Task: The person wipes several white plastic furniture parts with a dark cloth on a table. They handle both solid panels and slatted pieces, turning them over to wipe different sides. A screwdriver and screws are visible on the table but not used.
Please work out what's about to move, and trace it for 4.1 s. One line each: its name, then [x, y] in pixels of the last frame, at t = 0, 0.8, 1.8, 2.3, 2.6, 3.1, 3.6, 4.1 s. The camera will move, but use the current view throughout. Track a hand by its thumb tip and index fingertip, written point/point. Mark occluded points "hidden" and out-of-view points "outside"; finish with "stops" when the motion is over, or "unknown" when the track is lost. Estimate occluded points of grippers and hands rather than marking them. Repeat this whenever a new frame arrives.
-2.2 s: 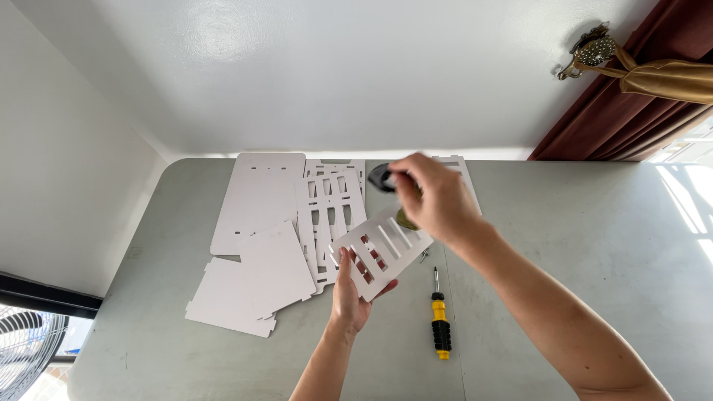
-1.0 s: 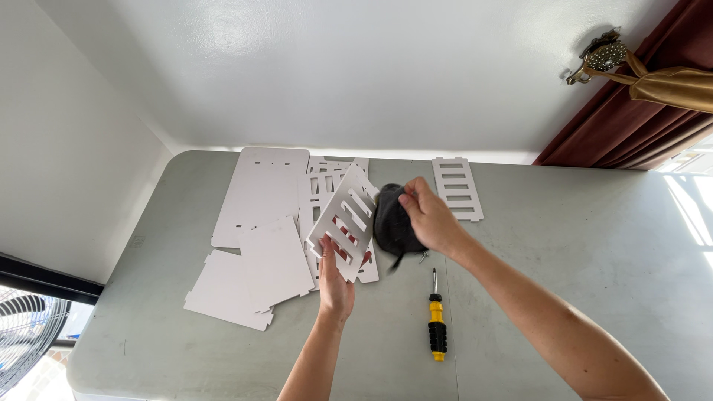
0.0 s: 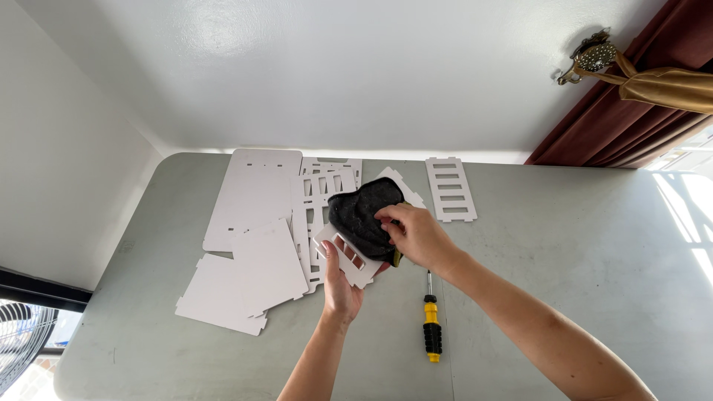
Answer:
white slatted plastic panel: [368, 232] [332, 211] [386, 201] [388, 214] [406, 209] [377, 201] [349, 191] [353, 204]
dark gray and olive cloth: [365, 218] [424, 233] [342, 228] [349, 262] [357, 233] [341, 225] [367, 239] [397, 216]
left hand: [325, 241]/[357, 224] [305, 226]/[321, 208] [323, 214]/[353, 190] [324, 222]/[357, 198] [340, 226]/[384, 213] [314, 216]/[346, 190] [305, 201]/[317, 172] [304, 222]/[317, 191]
right hand: [385, 225]/[377, 216] [419, 196]/[414, 200] [349, 234]/[341, 202] [355, 255]/[343, 237] [362, 211]/[354, 192] [357, 240]/[337, 216] [379, 255]/[362, 233] [406, 223]/[392, 197]

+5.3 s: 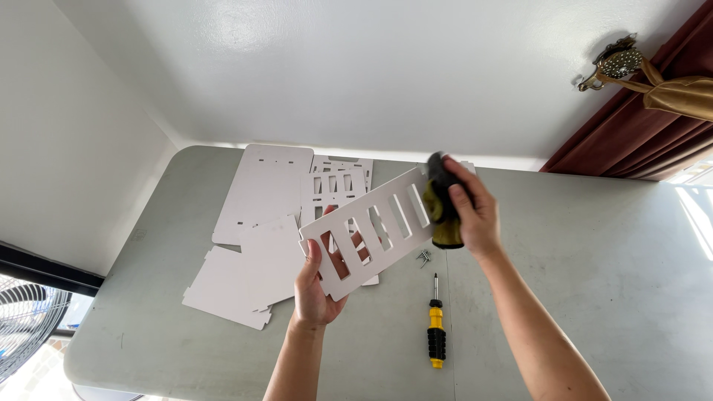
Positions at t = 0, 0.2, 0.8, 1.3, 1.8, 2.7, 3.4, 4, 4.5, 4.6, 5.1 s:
white slatted plastic panel: [371, 231] [370, 234] [367, 245] [356, 241] [328, 231] [341, 235] [348, 226] [343, 243] [350, 239] [354, 237] [350, 209]
dark gray and olive cloth: [443, 200] [418, 211] [418, 212] [422, 207] [371, 196] [399, 189] [299, 241] [363, 213] [377, 213] [356, 221] [310, 239]
left hand: [309, 239]/[332, 211] [311, 242]/[333, 214] [313, 248]/[338, 221] [301, 248]/[326, 223] [281, 242]/[304, 214] [295, 252]/[312, 215] [280, 248]/[317, 215] [294, 254]/[319, 221] [308, 248]/[331, 215] [309, 245]/[335, 217] [278, 216]/[322, 191]
right hand: [451, 186]/[446, 164] [417, 203]/[415, 178] [412, 190]/[416, 181] [425, 179]/[430, 177] [376, 198]/[379, 179] [395, 179]/[403, 161] [303, 257]/[297, 236] [363, 211]/[357, 191] [375, 205]/[373, 185] [354, 217]/[351, 196] [316, 250]/[302, 231]

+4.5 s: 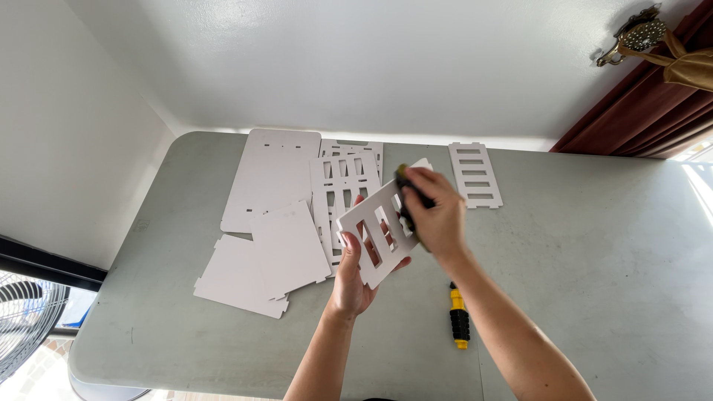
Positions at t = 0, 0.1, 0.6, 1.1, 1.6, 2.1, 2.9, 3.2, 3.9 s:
white slatted plastic panel: [385, 224] [388, 222] [382, 194] [372, 187] [387, 210] [363, 192] [371, 214] [347, 195] [359, 212]
dark gray and olive cloth: [409, 197] [390, 206] [347, 224] [379, 245] [376, 201] [377, 232] [376, 200] [371, 233] [386, 192]
left hand: [346, 233]/[361, 200] [345, 231]/[364, 203] [311, 202]/[351, 176] [311, 195]/[342, 173] [351, 218]/[369, 196] [314, 204]/[336, 180] [325, 224]/[350, 200] [294, 212]/[317, 186] [305, 221]/[332, 194]
right hand: [407, 189]/[405, 169] [388, 202]/[385, 181] [352, 236]/[339, 216] [373, 246]/[368, 228] [376, 196]/[371, 178] [378, 236]/[368, 220] [376, 201]/[369, 185] [372, 235]/[362, 219] [387, 192]/[380, 175]

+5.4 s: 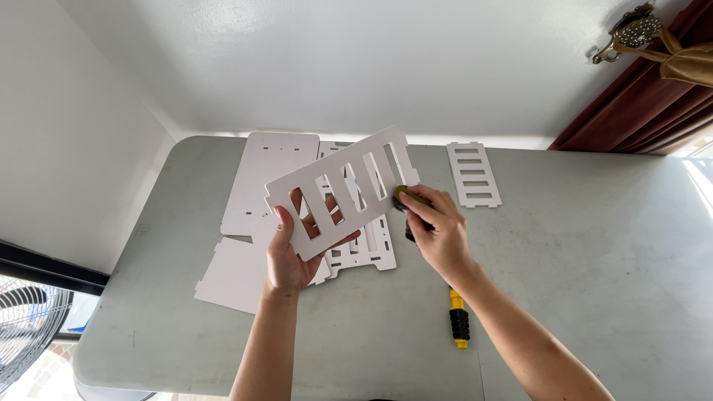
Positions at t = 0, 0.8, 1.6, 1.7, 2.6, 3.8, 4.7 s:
white slatted plastic panel: [343, 193] [351, 195] [380, 189] [376, 190] [409, 210] [431, 211] [428, 210]
dark gray and olive cloth: [409, 209] [429, 198] [375, 267] [383, 264] [467, 249] [480, 177] [463, 193]
left hand: [278, 206]/[307, 176] [288, 206]/[317, 176] [334, 214]/[351, 195] [333, 214]/[369, 196] [344, 210]/[318, 193] [392, 224]/[402, 206] [398, 225]/[412, 208]
right hand: [406, 210]/[399, 196] [428, 200]/[421, 187] [369, 255]/[371, 232] [371, 255]/[379, 227] [478, 210]/[472, 201] [476, 162]/[480, 143] [461, 172]/[460, 154]

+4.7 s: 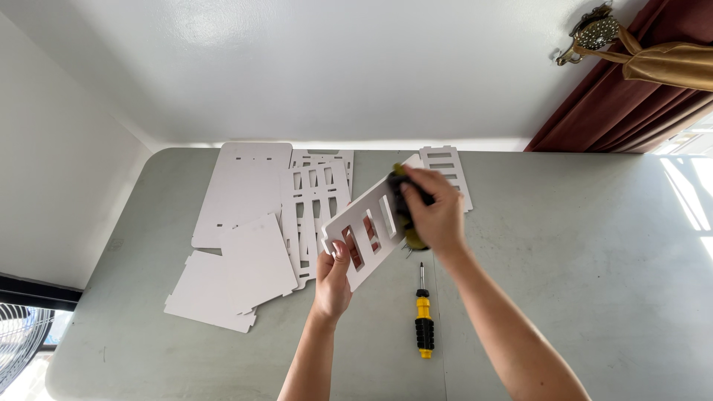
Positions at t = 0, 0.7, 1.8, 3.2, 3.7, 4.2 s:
dark gray and olive cloth: [407, 205] [407, 204] [392, 222] [355, 237] [362, 231] [399, 199]
left hand: [339, 241]/[359, 221] [346, 239]/[365, 223] [371, 235]/[372, 211] [365, 249]/[369, 251] [363, 247]/[368, 253] [354, 253]/[352, 219]
right hand: [404, 184]/[402, 165] [400, 186]/[399, 173] [388, 210]/[387, 192] [359, 243]/[346, 238] [359, 228]/[347, 218] [396, 194]/[387, 184]

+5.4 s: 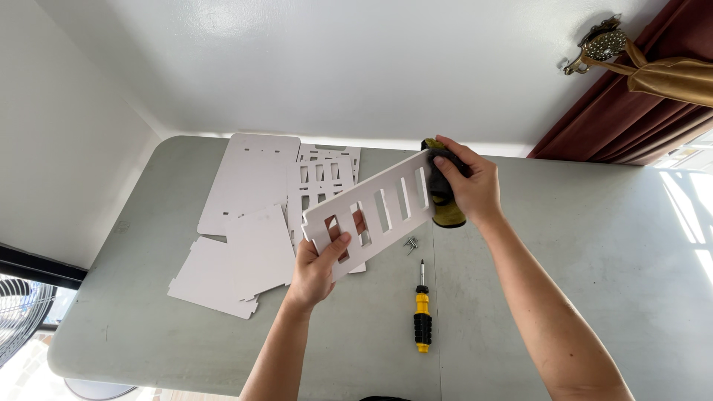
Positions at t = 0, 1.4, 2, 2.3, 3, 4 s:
white slatted plastic panel: [372, 212] [359, 204] [362, 201] [370, 204] [378, 193] [372, 187]
dark gray and olive cloth: [443, 184] [441, 206] [411, 221] [421, 227] [425, 215] [411, 214]
left hand: [345, 236]/[347, 207] [325, 226]/[326, 199] [336, 224]/[335, 199] [345, 225]/[348, 204] [347, 212]/[347, 189] [346, 209]/[348, 185]
right hand: [437, 160]/[437, 140] [466, 177]/[451, 167] [413, 210]/[418, 195] [421, 210]/[426, 197] [426, 204]/[429, 188] [411, 201]/[411, 189]

